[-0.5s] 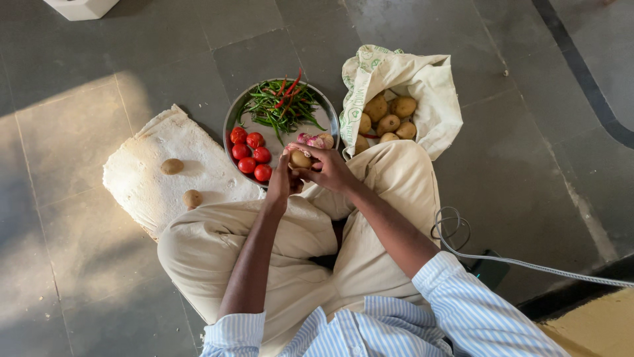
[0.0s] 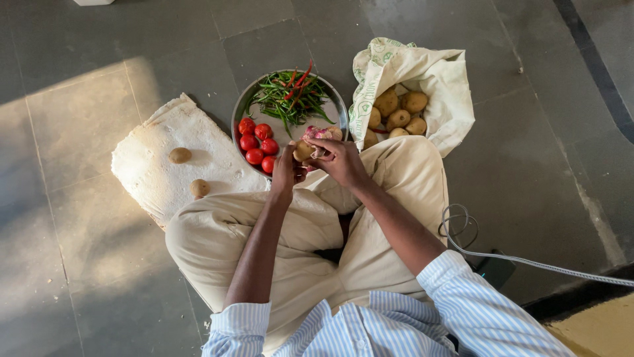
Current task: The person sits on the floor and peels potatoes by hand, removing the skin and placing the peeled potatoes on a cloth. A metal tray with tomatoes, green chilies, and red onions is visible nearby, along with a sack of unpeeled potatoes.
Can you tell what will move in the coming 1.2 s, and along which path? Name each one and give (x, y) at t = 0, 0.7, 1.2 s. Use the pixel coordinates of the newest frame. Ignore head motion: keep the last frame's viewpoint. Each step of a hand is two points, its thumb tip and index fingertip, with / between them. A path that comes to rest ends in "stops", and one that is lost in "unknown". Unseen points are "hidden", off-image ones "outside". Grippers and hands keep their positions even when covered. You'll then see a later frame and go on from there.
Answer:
right hand: (307, 163)/(307, 136) (305, 166)/(303, 137) (321, 141)/(315, 131)

